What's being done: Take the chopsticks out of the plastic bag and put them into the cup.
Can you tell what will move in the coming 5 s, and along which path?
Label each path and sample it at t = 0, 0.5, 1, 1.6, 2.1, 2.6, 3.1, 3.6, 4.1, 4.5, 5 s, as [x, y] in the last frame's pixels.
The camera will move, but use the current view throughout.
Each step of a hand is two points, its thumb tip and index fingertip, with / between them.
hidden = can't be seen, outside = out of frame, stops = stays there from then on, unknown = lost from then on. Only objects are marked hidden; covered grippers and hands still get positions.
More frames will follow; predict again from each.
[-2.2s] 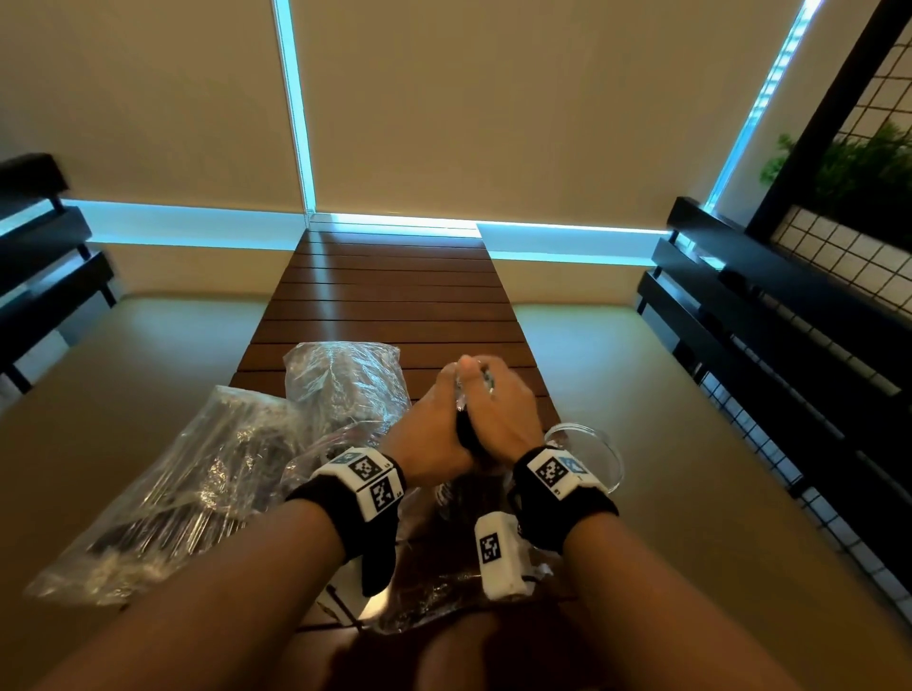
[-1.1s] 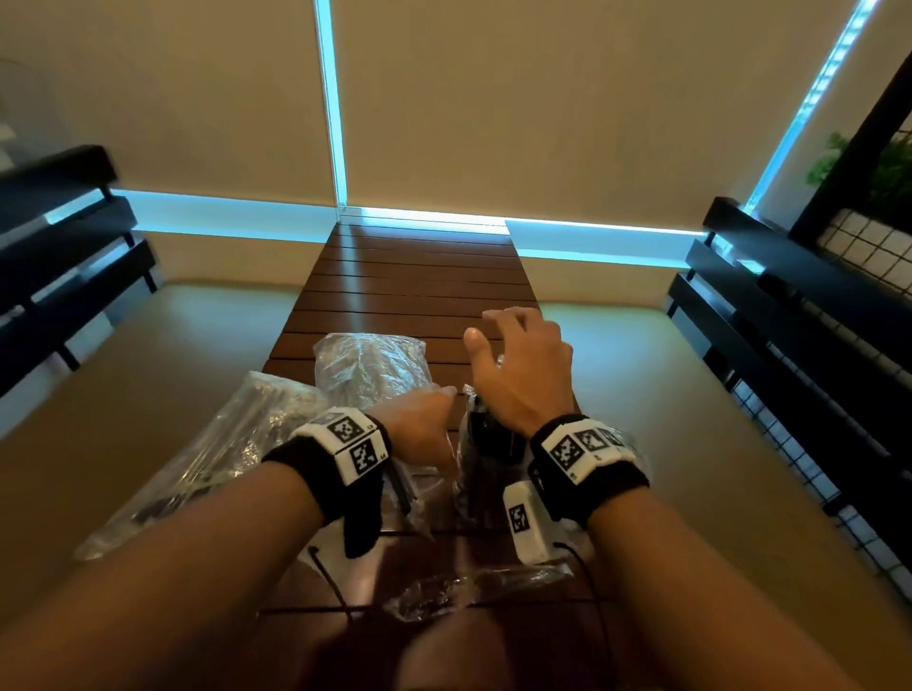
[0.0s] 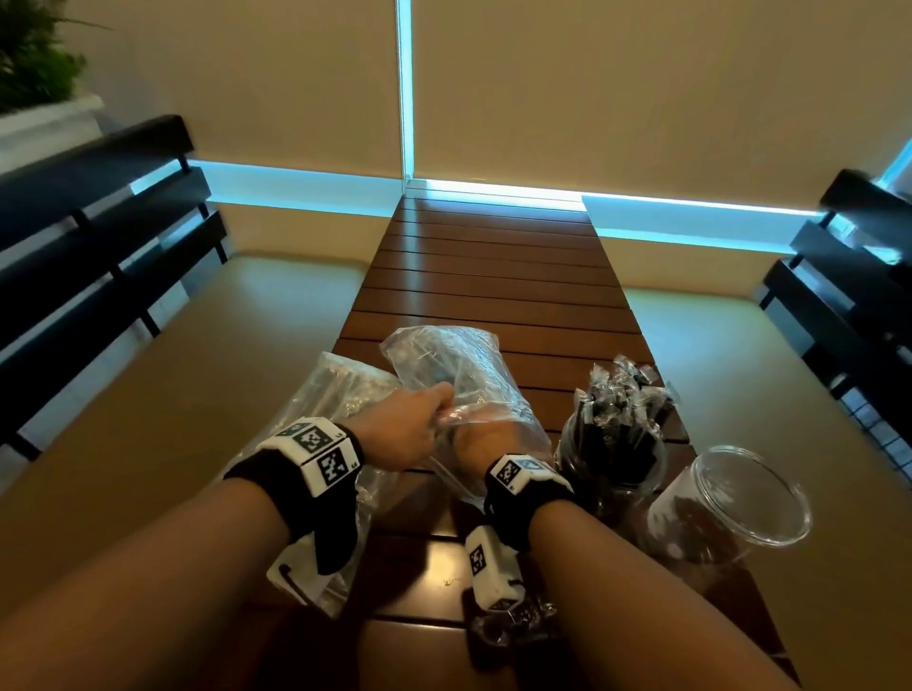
clear plastic bag: [465, 392] [450, 386] [438, 379] [440, 378] [443, 381] [454, 405] [482, 463] [533, 412] stops
bunch of wrapped black chopsticks: hidden hidden hidden hidden [455, 415] [500, 435] [539, 336] [543, 271] [568, 230] [567, 300] [658, 315]
left hand: [431, 428]/[447, 424] [434, 425]/[437, 420] [415, 426]/[423, 426] [422, 414]/[426, 414] [414, 411]/[422, 404] [410, 394]/[398, 368] [469, 407]/[474, 367] [656, 242]/[604, 305] [699, 232]/[641, 261] [620, 335]/[577, 346] [714, 337]/[675, 359]
right hand: [459, 414]/[467, 408] [433, 434]/[436, 434] [416, 428]/[434, 438] [444, 422]/[446, 430] [443, 430]/[441, 433] [525, 494]/[540, 488] [546, 451]/[579, 455] [490, 391]/[528, 402] [509, 424]/[538, 416] [840, 102]/[763, 66] [786, 213]/[700, 223]

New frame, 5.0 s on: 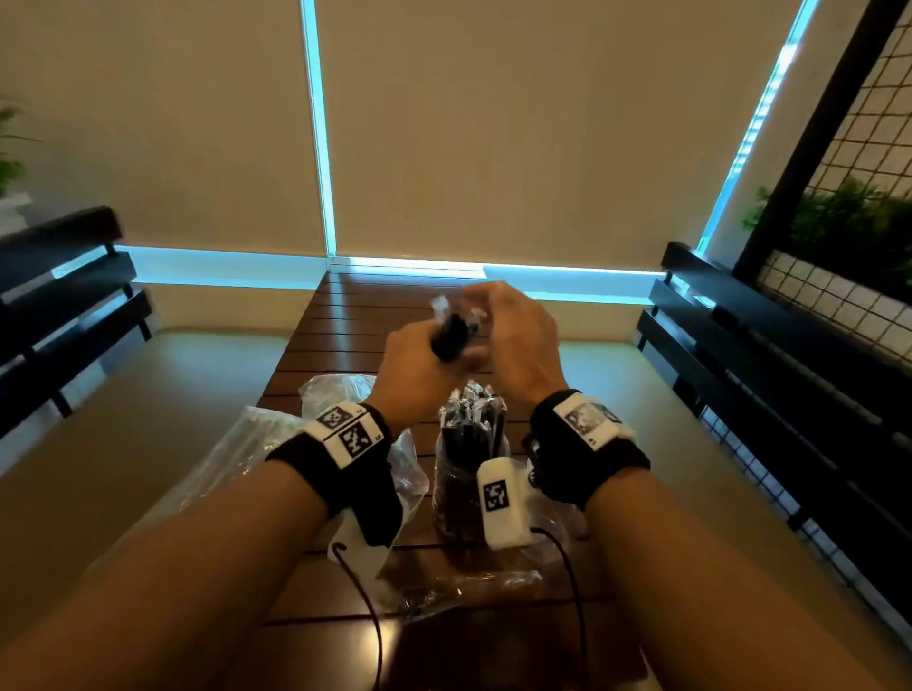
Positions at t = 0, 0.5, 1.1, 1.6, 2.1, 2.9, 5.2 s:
clear plastic bag: [349, 399] [349, 399] [349, 399] [349, 399] [349, 399] [328, 438] [293, 422]
bunch of wrapped black chopsticks: [447, 342] [418, 361] [446, 388] [459, 402] hidden hidden hidden
left hand: [488, 354]/[462, 368] [440, 300]/[427, 320] [484, 375]/[464, 391] [499, 383]/[461, 332] [485, 404]/[466, 387] [315, 459]/[342, 447] [295, 457]/[323, 443]
right hand: [491, 283]/[463, 289] [436, 465]/[491, 397] [451, 448]/[487, 409] [451, 452]/[480, 416] [439, 458]/[481, 411] [358, 501]/[361, 489] unknown

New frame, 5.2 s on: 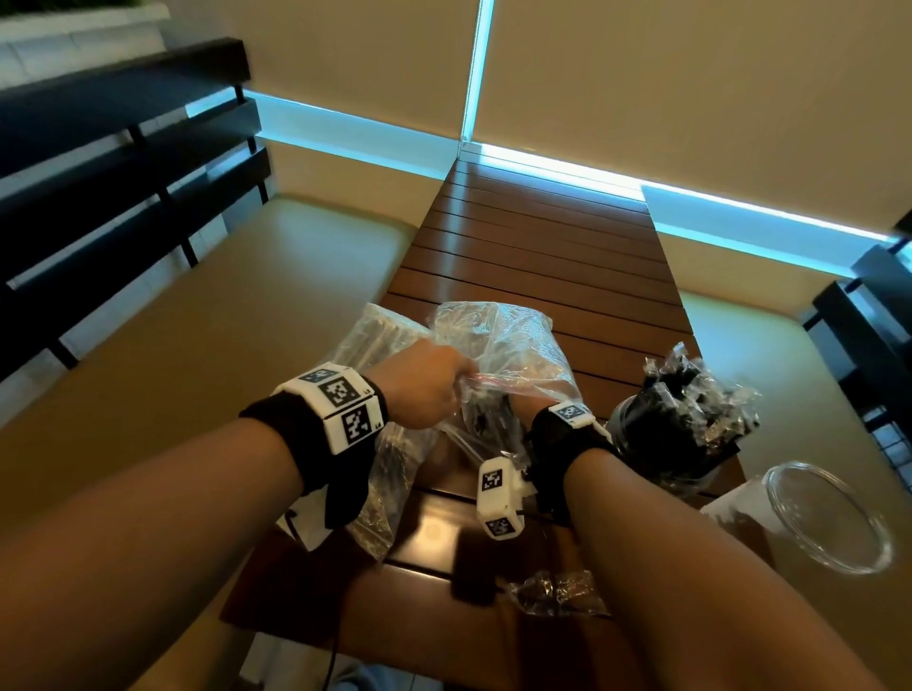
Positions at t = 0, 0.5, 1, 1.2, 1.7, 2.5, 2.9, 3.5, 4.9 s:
clear plastic bag: [502, 368] [496, 362] [493, 352] [519, 359] [549, 381] hidden hidden hidden hidden
bunch of wrapped black chopsticks: hidden hidden hidden hidden [558, 423] [652, 294] [712, 254] [735, 216] [684, 309]
left hand: [449, 390]/[479, 379] [446, 393]/[480, 384] [447, 389]/[477, 381] [468, 376]/[479, 374] [478, 369]/[468, 367] [733, 364]/[703, 319] [837, 99]/[794, 147] [788, 254]/[727, 287] [758, 235]/[719, 249]

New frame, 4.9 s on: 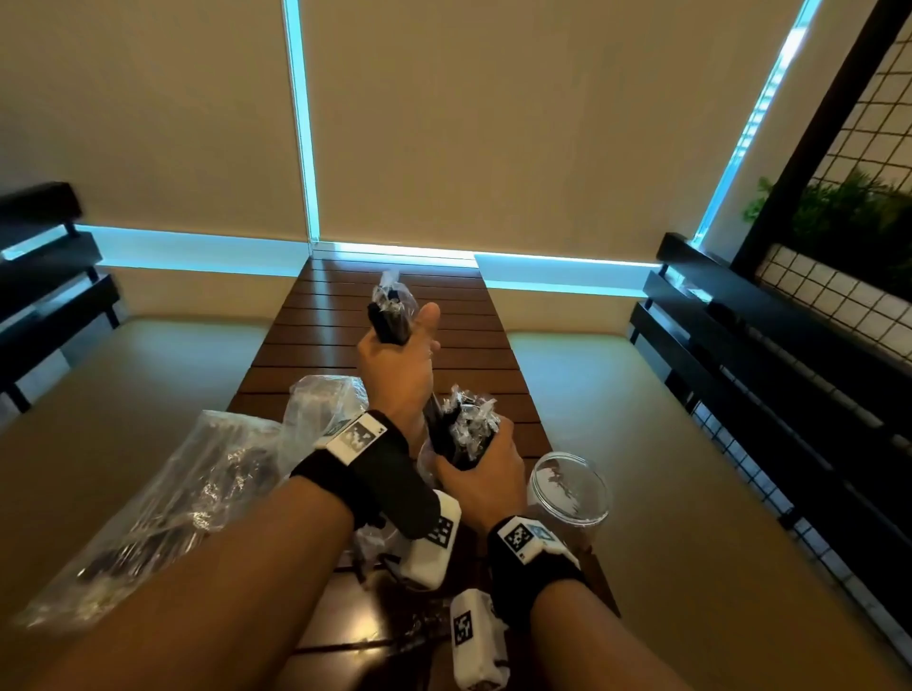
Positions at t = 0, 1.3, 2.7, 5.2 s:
clear plastic bag: [325, 410] [325, 410] [333, 453] [298, 439]
left hand: [436, 306]/[425, 318] [497, 397]/[494, 300] [312, 527]/[326, 450] [295, 470]/[309, 481]
right hand: [429, 451]/[480, 419] [436, 470]/[473, 441] [353, 507]/[357, 504] [316, 490]/[311, 497]

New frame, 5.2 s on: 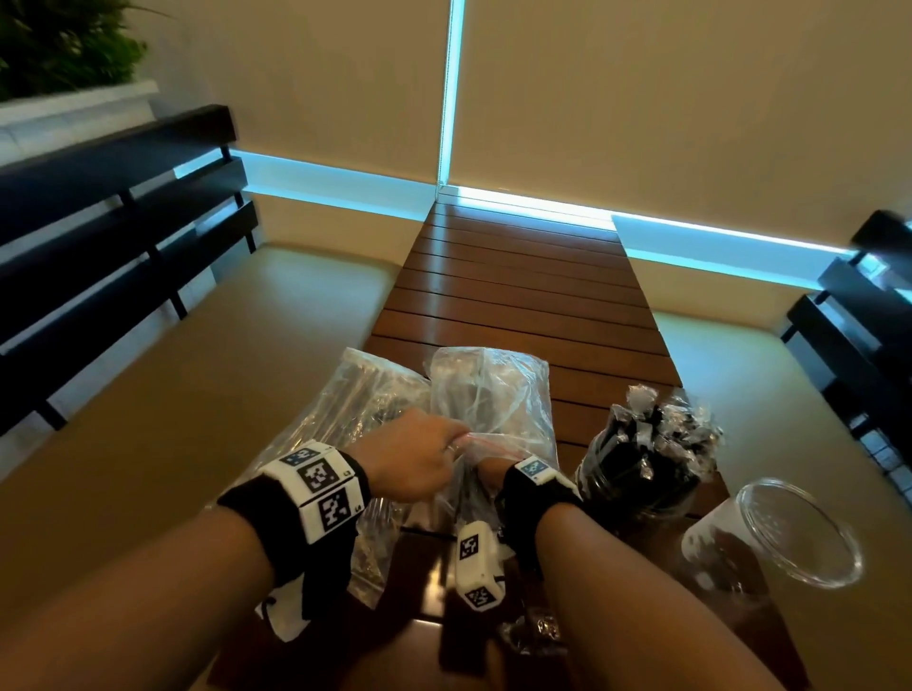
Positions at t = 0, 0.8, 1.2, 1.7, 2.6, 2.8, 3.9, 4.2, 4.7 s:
clear plastic bag: [490, 410] [502, 413] [504, 420] [595, 420] [595, 420] [595, 420] [595, 420] [595, 420] [514, 422]
bunch of wrapped black chopsticks: hidden [520, 450] [574, 468] [650, 344] [740, 307] [691, 360] hidden hidden hidden
left hand: [463, 438]/[473, 451] [455, 405]/[447, 421] [455, 412]/[442, 418] [600, 405]/[634, 339] [842, 259]/[788, 305] [775, 323]/[722, 360] [703, 440]/[673, 391] [683, 394]/[636, 353] [469, 458]/[483, 426]
right hand: [456, 453]/[448, 458] [515, 497]/[532, 498] [607, 555]/[621, 561] [645, 431]/[662, 462] [672, 450]/[741, 344] [638, 503]/[719, 382] [646, 463]/[687, 408] [626, 470]/[704, 378] [503, 522]/[502, 511]

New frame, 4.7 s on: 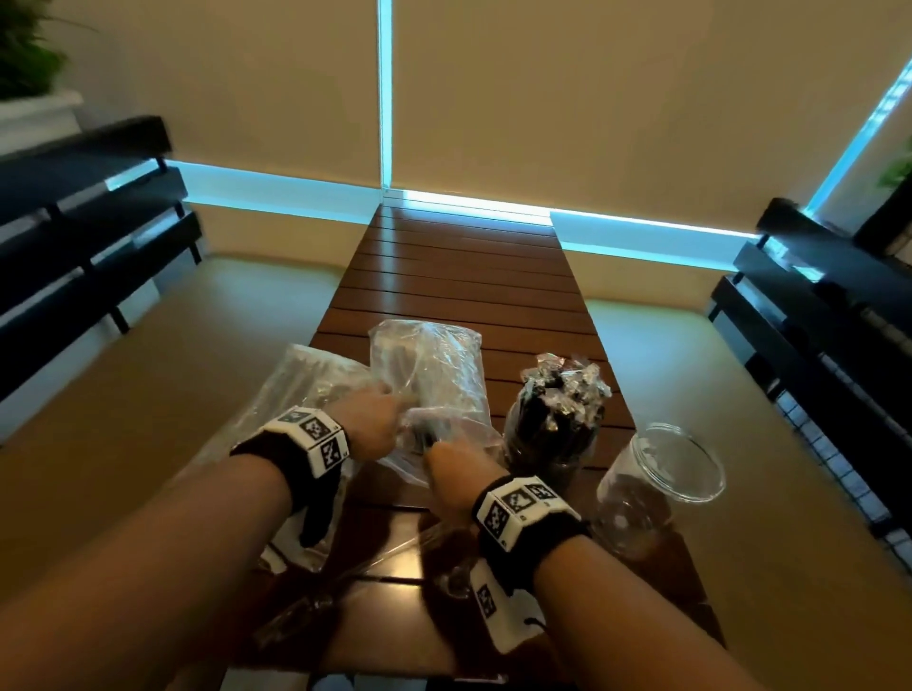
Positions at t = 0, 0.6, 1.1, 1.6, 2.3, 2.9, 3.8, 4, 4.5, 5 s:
clear plastic bag: [430, 388] [418, 380] [419, 380] [412, 390] [403, 372] [414, 360] [500, 394] stops
bunch of wrapped black chopsticks: hidden hidden hidden hidden hidden [418, 404] [466, 337] [463, 301] [496, 249] [480, 248]
empty clear wrapper: hidden hidden hidden [444, 552] [495, 590] stops
left hand: [402, 430]/[417, 402] [395, 398]/[400, 414] [391, 389]/[392, 409] [397, 375]/[388, 401] [396, 412]/[404, 419] [402, 373]/[396, 388] [469, 378]/[495, 338] [530, 297]/[492, 313] [565, 243]/[541, 249] [538, 218]/[514, 230]
right hand: [434, 483]/[435, 475] [424, 413]/[426, 431] [429, 410]/[436, 428] [367, 504]/[407, 540] [386, 436]/[379, 441] [407, 438]/[416, 438] [443, 406]/[450, 421] [429, 381]/[439, 383] [446, 374]/[467, 369] [520, 343]/[561, 291]

